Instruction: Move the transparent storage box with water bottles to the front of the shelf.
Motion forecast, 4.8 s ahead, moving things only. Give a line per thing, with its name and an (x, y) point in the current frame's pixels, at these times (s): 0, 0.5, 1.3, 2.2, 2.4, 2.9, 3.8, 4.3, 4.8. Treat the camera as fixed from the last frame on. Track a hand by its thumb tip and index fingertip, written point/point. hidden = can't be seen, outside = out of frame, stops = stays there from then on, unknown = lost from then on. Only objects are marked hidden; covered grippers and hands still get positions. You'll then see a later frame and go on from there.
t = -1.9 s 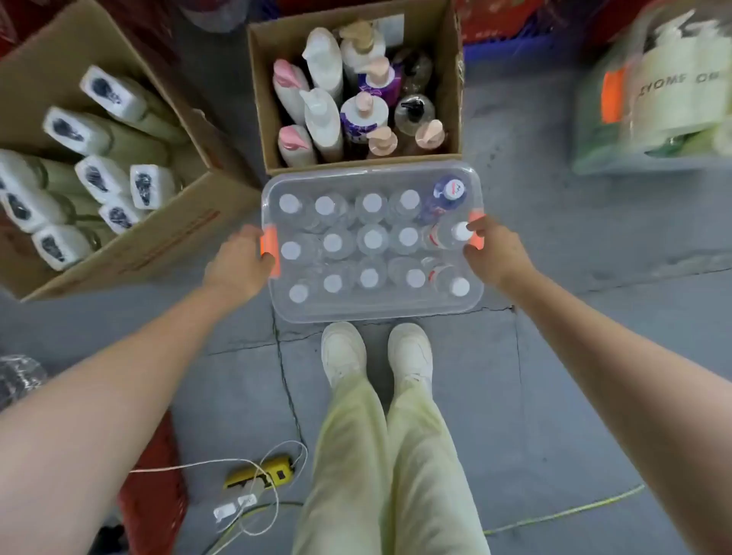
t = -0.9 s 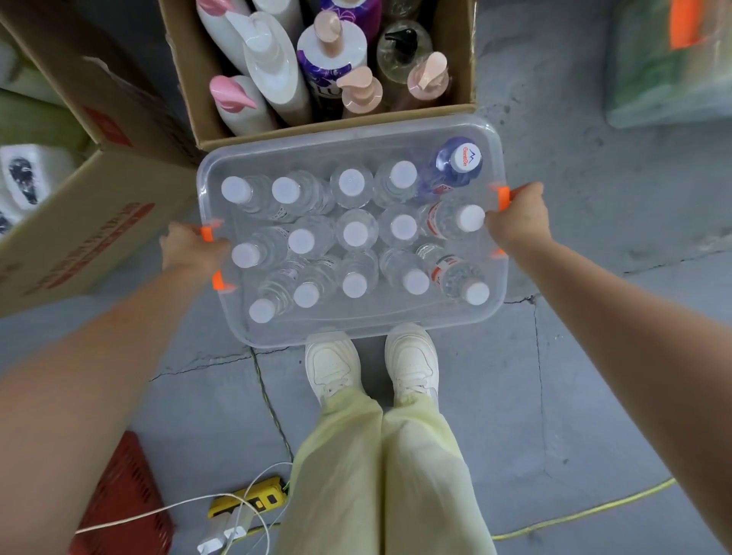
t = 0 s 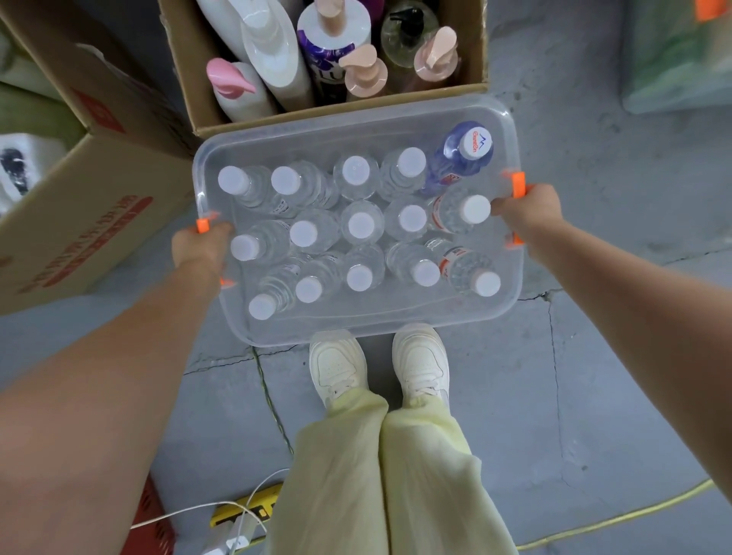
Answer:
transparent storage box with orange handles: (359, 222) (359, 223) (431, 325) outside hidden hidden hidden outside outside
left hand: (231, 225)/(227, 216) (233, 229)/(226, 236) (215, 286)/(203, 303) unknown
right hand: (492, 205)/(492, 199) (496, 224)/(500, 213) (645, 332)/(671, 325) outside outside unknown

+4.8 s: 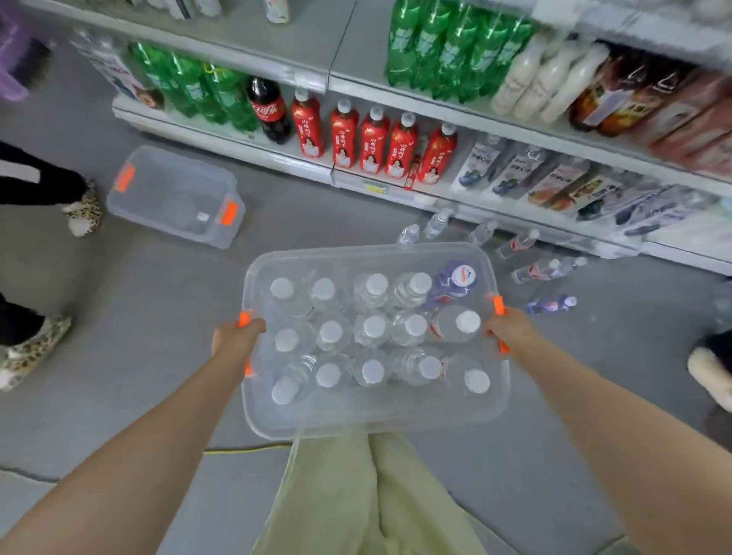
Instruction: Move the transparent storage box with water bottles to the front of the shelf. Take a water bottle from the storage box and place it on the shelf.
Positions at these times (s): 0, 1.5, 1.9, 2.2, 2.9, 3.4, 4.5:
transparent storage box with orange handles: (375, 341) (479, 279) stops
clear water bottle with white cap: (293, 381) (293, 381) (293, 381) (293, 381) (293, 381) (293, 381) (450, 258)
clear water bottle with white cap: (333, 372) (333, 372) (333, 372) (333, 372) (333, 372) (333, 372) (481, 261)
left hand: (263, 327)/(260, 329) (426, 259)/(428, 259) (429, 261)/(431, 259) (428, 260)/(429, 258) (426, 270)/(421, 260) (429, 290)/(435, 278) (451, 259)/(448, 253)
right hand: (491, 333)/(491, 329) (531, 303)/(534, 296) (525, 302)/(529, 295) (522, 297)/(522, 294) (526, 291)/(525, 285) (464, 294)/(463, 283) (481, 260)/(487, 259)

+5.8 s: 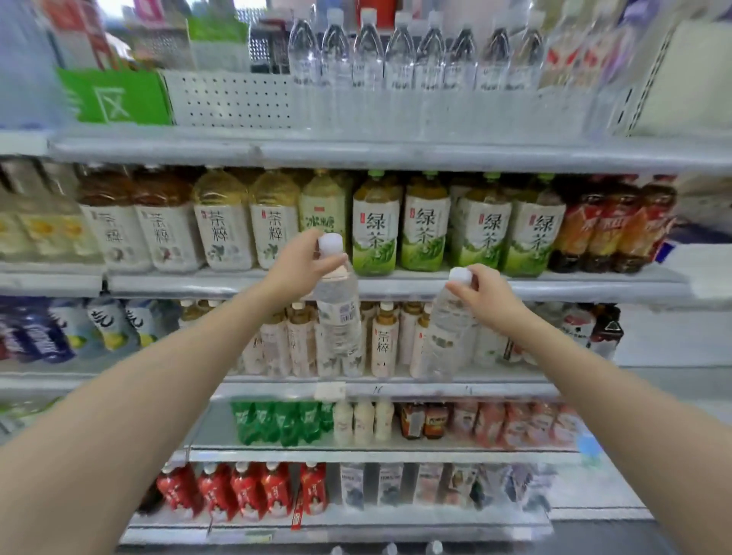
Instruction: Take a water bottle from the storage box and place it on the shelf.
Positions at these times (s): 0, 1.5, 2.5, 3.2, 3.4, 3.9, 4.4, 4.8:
clear water bottle with white cap: (337, 295) (228, 34) (232, 56) (230, 56) (233, 57) (233, 54) (230, 55) (237, 36)
clear water bottle with white cap: (448, 323) (327, 47) (301, 66) (308, 66) (309, 66) (306, 66) (298, 66) (298, 63)
left hand: (348, 254)/(332, 253) outside outside outside outside outside outside outside
right hand: (447, 278)/(459, 283) outside (279, 8)/(304, 15) (295, 106)/(323, 72) (288, 102)/(327, 81) (297, 107)/(323, 84) (290, 105)/(317, 82) (277, 74)/(295, 49)

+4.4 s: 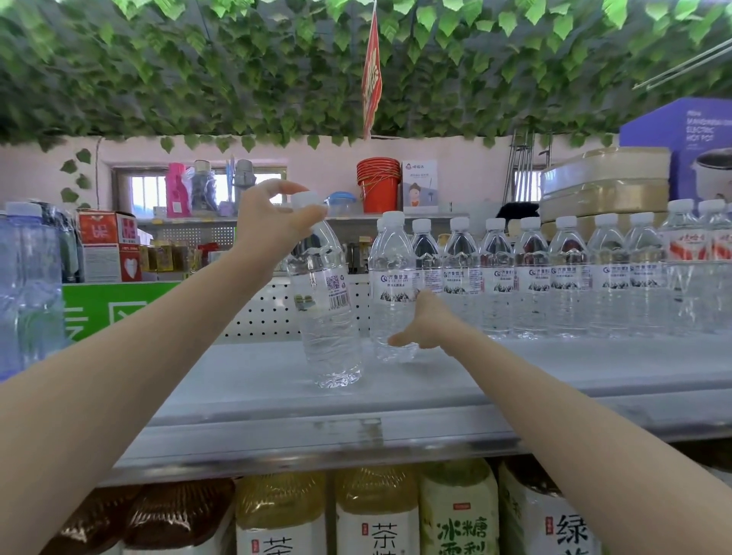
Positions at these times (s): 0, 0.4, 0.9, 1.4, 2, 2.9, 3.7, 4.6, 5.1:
clear water bottle with white cap: (325, 292) (347, 275) (471, 249) (498, 263) (454, 282) (458, 283) (446, 283) (438, 281) (441, 278)
left hand: (327, 206)/(311, 189) (326, 179)/(305, 165) (462, 151)/(436, 143) (418, 324)/(403, 301) (422, 361)/(399, 370) (424, 390)/(403, 377) (420, 397)/(403, 385) (418, 397)/(401, 386) (428, 420)/(408, 388)
right hand: (388, 336)/(414, 301) (406, 320)/(412, 280) (470, 352)/(473, 281) (476, 322)/(504, 265) (425, 326)/(473, 280) (434, 336)/(485, 284) (444, 336)/(470, 297) (443, 336)/(461, 299) (572, 376)/(549, 333)

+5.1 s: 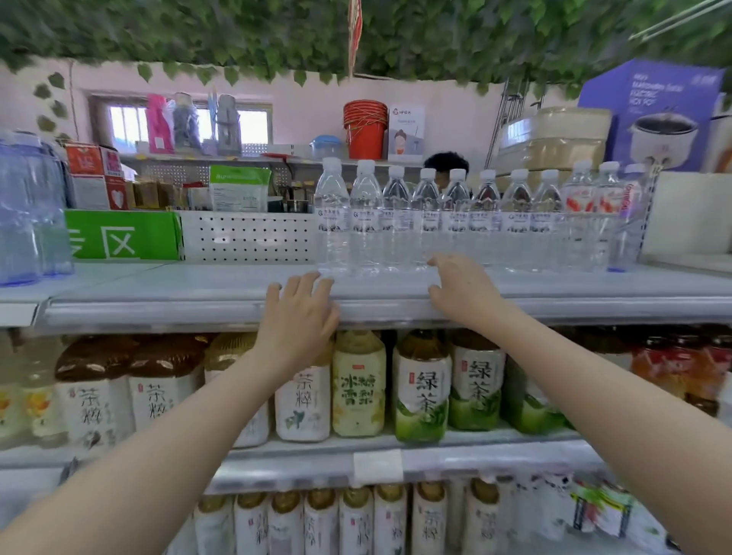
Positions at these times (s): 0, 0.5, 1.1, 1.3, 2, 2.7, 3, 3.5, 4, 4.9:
clear water bottle with white cap: hidden hidden outside outside outside outside outside outside outside (419, 490)
clear water bottle with white cap: hidden hidden outside outside outside outside outside outside outside (548, 516)
left hand: (329, 305)/(322, 287) (393, 510)/(381, 472) outside outside outside outside outside outside outside (417, 394)/(401, 357)
right hand: (434, 283)/(430, 256) (526, 475)/(501, 432) outside outside outside outside outside outside outside (537, 405)/(545, 422)

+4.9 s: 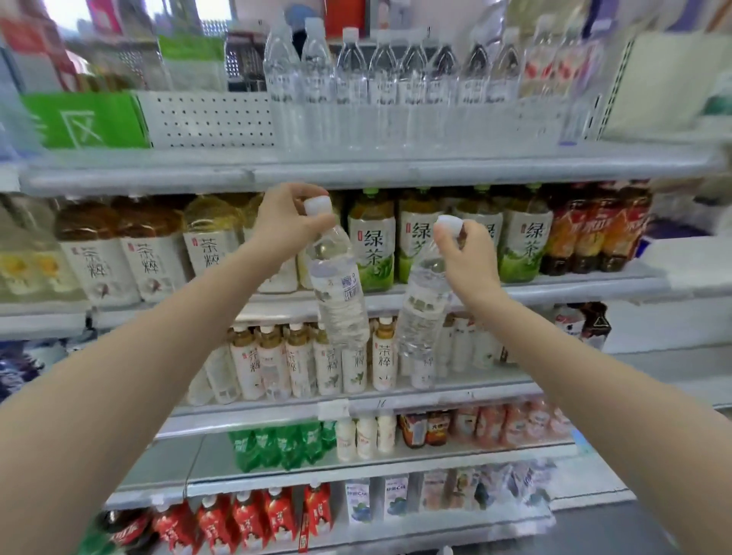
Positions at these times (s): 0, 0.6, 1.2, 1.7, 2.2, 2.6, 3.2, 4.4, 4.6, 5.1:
clear water bottle with white cap: (336, 275) (335, 129) (297, 66) (291, 71) stops
clear water bottle with white cap: (428, 291) (430, 143) (376, 72) (354, 80) stops
left hand: (339, 214)/(329, 190) (341, 35)/(322, 6) outside outside outside outside (312, 18)/outside (299, 17)/outside (297, 18)/outside (300, 18)/outside
right hand: (435, 223)/(442, 238) (435, 45)/(455, 76) outside (344, 0)/(351, 24) (341, 15)/(360, 27) (343, 112)/(368, 80) (336, 121)/(375, 85) (351, 128)/(371, 103) (339, 125)/(370, 102) (340, 125)/(377, 96)

